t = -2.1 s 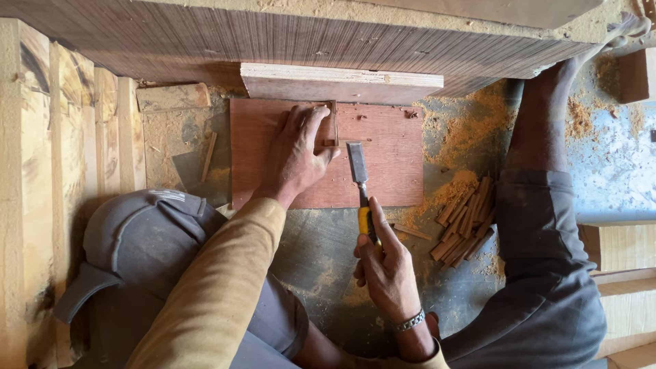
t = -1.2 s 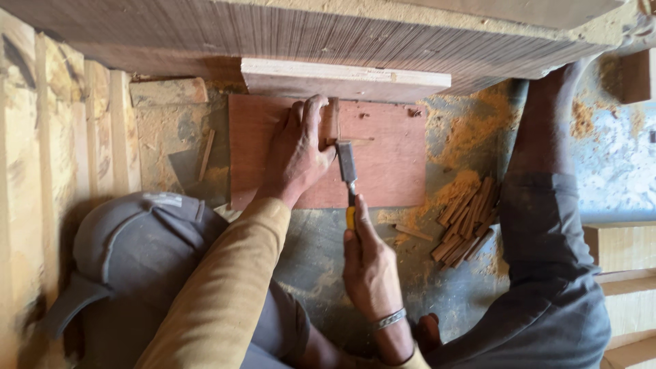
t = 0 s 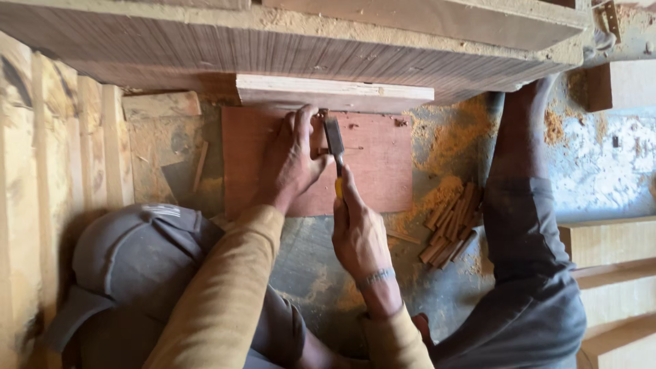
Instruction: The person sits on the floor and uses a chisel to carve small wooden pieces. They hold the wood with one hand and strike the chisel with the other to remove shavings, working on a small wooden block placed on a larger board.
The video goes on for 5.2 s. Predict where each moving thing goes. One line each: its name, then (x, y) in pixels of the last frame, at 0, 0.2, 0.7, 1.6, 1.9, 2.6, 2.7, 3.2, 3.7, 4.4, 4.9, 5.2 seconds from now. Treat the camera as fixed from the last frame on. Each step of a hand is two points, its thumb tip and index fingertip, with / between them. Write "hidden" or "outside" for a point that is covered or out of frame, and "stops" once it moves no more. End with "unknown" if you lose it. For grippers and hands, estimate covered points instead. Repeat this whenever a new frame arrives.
chisel with yellow and black handle: (339, 176) (338, 180) (338, 176) (388, 211) (377, 214) (350, 221) (348, 222) (345, 223) (347, 212) (350, 213) (346, 205) (348, 209)
small thin wooden strip: (322, 131) (321, 135) (321, 137) (331, 135) (331, 138) (334, 139) (334, 139) (332, 140) (331, 136) (336, 145) stops
left hand: (333, 162)/(314, 112) (330, 161)/(313, 112) (329, 162)/(313, 113) (324, 157)/(329, 159) (334, 167)/(333, 145) (331, 165)/(323, 126) (331, 165)/(323, 126) (332, 165)/(322, 124) (325, 165)/(318, 124) (333, 171)/(319, 119) (333, 164)/(318, 116) (339, 164)/(315, 116)
right hand: (342, 206)/(351, 170) (337, 205)/(347, 166) (334, 193)/(345, 156) (387, 240)/(396, 207) (376, 245)/(386, 211) (350, 254)/(362, 216) (348, 253)/(361, 215) (345, 254)/(357, 218) (349, 235)/(357, 202) stops

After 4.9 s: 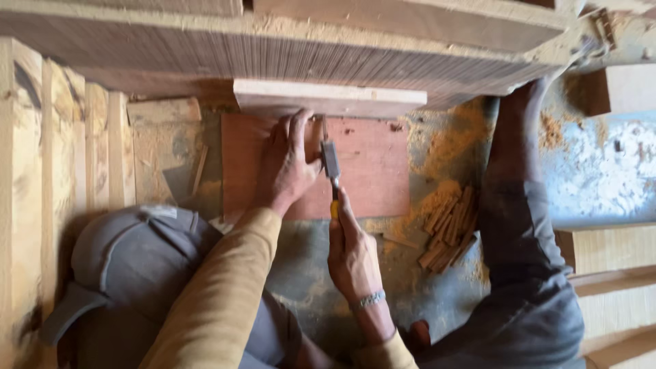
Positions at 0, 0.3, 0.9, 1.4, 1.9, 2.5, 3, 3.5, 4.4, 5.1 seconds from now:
chisel with yellow and black handle: (335, 199) (337, 202) (334, 185) (334, 186) (367, 180) (338, 184) (345, 175) (378, 207) (352, 211) (330, 205)
left hand: (324, 158)/(307, 110) (330, 158)/(304, 110) (323, 156)/(307, 105) (326, 155)/(305, 103) (327, 165)/(303, 110) (328, 159)/(304, 108) (324, 164)/(311, 130) (310, 153)/(317, 144) (323, 164)/(314, 131) (323, 157)/(308, 112)
right hand: (337, 222)/(346, 188) (338, 225)/(344, 191) (334, 207)/(343, 171) (332, 207)/(343, 170) (370, 203)/(374, 173) (339, 199)/(345, 167) (358, 197)/(350, 169) (380, 232)/(386, 197) (349, 248)/(360, 214) (327, 231)/(343, 194)

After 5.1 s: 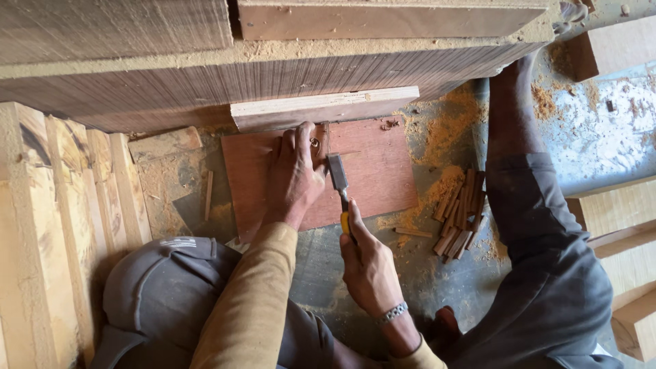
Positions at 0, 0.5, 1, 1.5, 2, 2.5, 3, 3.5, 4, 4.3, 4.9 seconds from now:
chisel with yellow and black handle: (344, 210) (337, 178) (345, 205) (340, 187) (341, 188) (340, 188) (341, 182) (343, 180) (424, 182) (396, 228) (372, 221)
left hand: (329, 165)/(308, 125) (329, 165)/(307, 123) (330, 161)/(308, 127) (330, 161)/(310, 128) (325, 165)/(305, 121) (331, 163)/(309, 124) (332, 160)/(304, 123) (335, 167)/(307, 125) (336, 168)/(313, 126) (329, 142)/(327, 138) (327, 129)/(336, 120)
right hand: (346, 236)/(356, 198) (335, 200)/(345, 166) (345, 231)/(355, 196) (339, 210)/(348, 174) (339, 212)/(349, 173) (339, 211)/(347, 173) (338, 203)/(347, 165) (342, 198)/(350, 162) (421, 207)/(425, 179) (398, 257)/(401, 221) (375, 249)/(375, 215)

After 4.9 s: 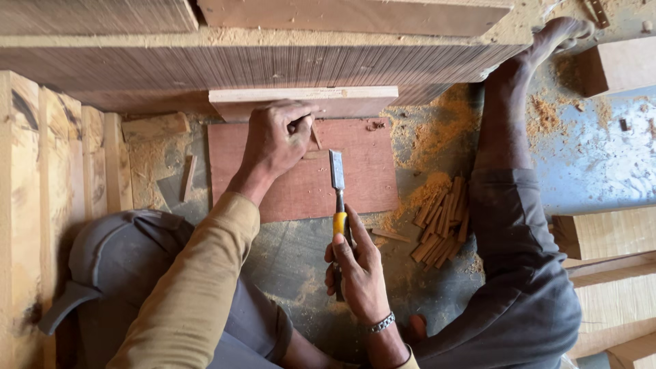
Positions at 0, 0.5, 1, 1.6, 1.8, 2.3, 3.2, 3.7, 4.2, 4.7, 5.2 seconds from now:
left hand: (306, 117)/(316, 109) (310, 122)/(323, 108) (314, 128)/(317, 108) (320, 127)/(324, 105) (315, 121)/(325, 104) (314, 121)/(324, 101) (315, 114)/(313, 100) (309, 116)/(305, 114) (296, 119)/(296, 106) (310, 132)/(313, 120) (316, 127)/(317, 123)

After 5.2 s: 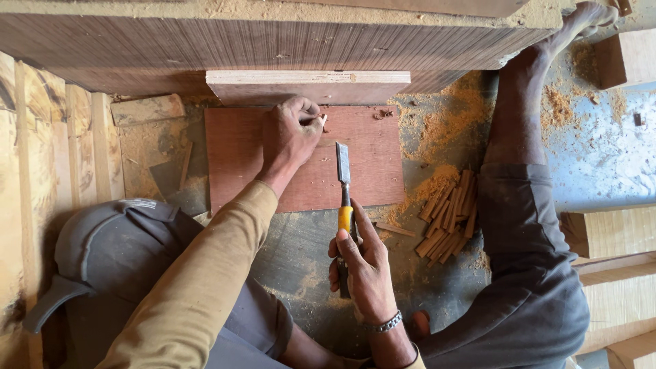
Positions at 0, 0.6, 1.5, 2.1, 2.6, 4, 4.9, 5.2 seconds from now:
chisel with yellow and black handle: (345, 205) (344, 205) (352, 204) (364, 194) (353, 191) (321, 184) (321, 179) (316, 176)
small thin wooden strip: (322, 122) (317, 125) (309, 129) (308, 127) (312, 126) (306, 121) stops
left hand: (318, 117)/(319, 112) (316, 115)/(319, 123) (298, 146)/(291, 144) (316, 154)/(292, 143) (316, 150)/(297, 134) (310, 146)/(288, 112) (313, 150)/(292, 114) (309, 147)/(290, 111)
right hand: (341, 231)/(352, 200) (340, 234)/(352, 202) (347, 230)/(357, 200) (354, 216)/(371, 189) (344, 219)/(362, 188) (318, 213)/(335, 176) (319, 204)/(333, 170) (311, 201)/(327, 161)

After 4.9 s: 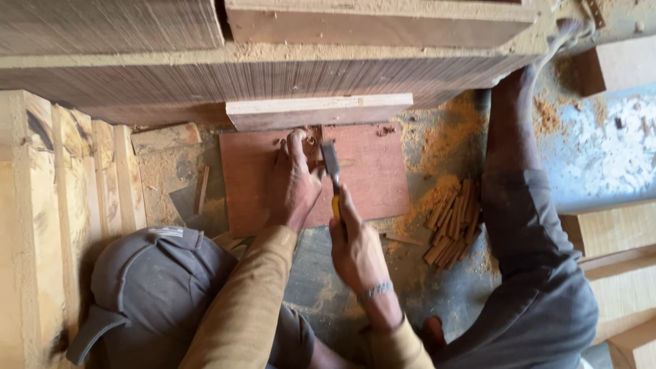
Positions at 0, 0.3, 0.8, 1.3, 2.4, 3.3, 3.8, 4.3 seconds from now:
chisel with yellow and black handle: (336, 194) (334, 193) (343, 198) (357, 178) (339, 191) (335, 175) (377, 189) (355, 213)
left hand: (326, 166)/(306, 133) (320, 163)/(302, 129) (326, 166)/(305, 129) (327, 164)/(302, 122) (323, 160)/(305, 128) (326, 166)/(305, 131) (317, 163)/(310, 164) (323, 166)/(301, 145)
right hand: (336, 219)/(347, 185) (331, 217)/(344, 177) (342, 225)/(352, 187) (355, 199)/(361, 171) (338, 221)/(348, 187) (335, 198)/(340, 165) (377, 216)/(386, 185) (355, 244)/(366, 207)

